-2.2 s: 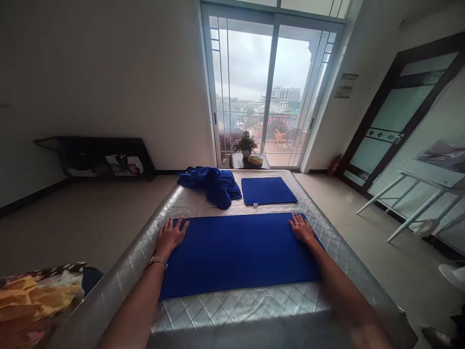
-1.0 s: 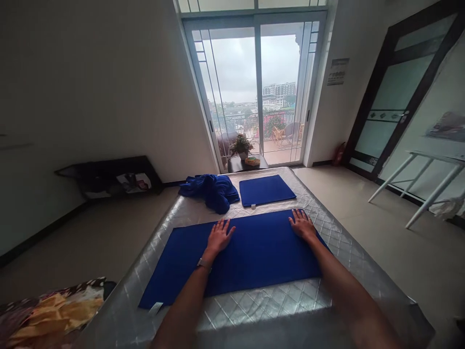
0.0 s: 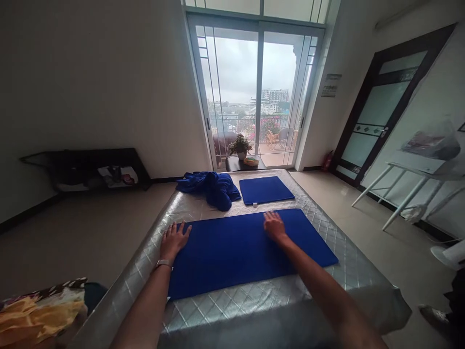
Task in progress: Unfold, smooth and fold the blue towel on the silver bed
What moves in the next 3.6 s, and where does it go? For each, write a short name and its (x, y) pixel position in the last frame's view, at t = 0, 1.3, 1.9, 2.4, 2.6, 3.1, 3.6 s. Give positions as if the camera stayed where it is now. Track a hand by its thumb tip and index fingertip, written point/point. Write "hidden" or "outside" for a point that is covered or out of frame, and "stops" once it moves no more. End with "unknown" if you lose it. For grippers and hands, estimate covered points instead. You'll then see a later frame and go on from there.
left hand: (191, 227)/(183, 222) (209, 220)/(200, 216) (215, 238)/(206, 229) (184, 253)/(173, 244) (185, 253)/(173, 244) (185, 253)/(174, 244) (230, 253)/(224, 239)
right hand: (265, 222)/(265, 213) (292, 215)/(295, 208) (292, 215)/(295, 208) (289, 216)/(289, 208) (254, 234)/(255, 223) (290, 236)/(295, 225) (299, 235)/(304, 225)

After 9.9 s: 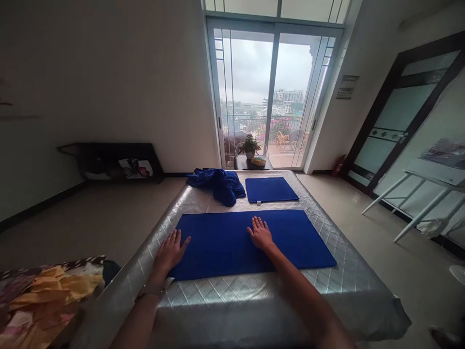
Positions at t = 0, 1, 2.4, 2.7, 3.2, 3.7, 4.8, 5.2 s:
left hand: (189, 238)/(178, 230) (223, 227)/(214, 219) (198, 220)/(191, 214) unknown
right hand: (249, 227)/(253, 218) (299, 225)/(305, 218) (271, 219)/(273, 212) (247, 220)/(250, 212) (294, 216)/(298, 210) (296, 216)/(300, 210) (246, 221)/(249, 213) (286, 217)/(289, 210)

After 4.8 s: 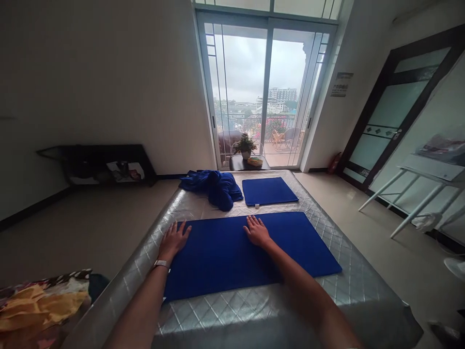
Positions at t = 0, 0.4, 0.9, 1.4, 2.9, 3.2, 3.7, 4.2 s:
right hand: (244, 227)/(247, 218) (287, 220)/(289, 213) (296, 219)/(298, 212) (241, 226)/(244, 216) (293, 238)/(296, 228) (310, 235)/(313, 226) (253, 229)/(253, 219) (301, 216)/(299, 211)

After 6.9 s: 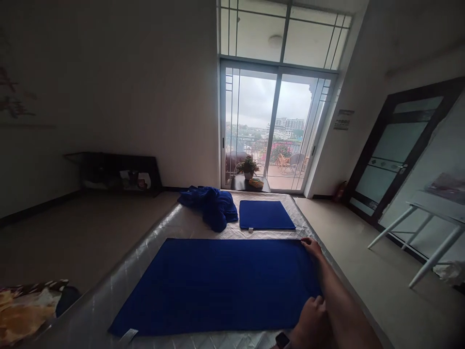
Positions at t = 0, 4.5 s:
blue towel with white tag: (232, 282) outside
right hand: (302, 242)/(300, 242) (344, 320)/(337, 308)

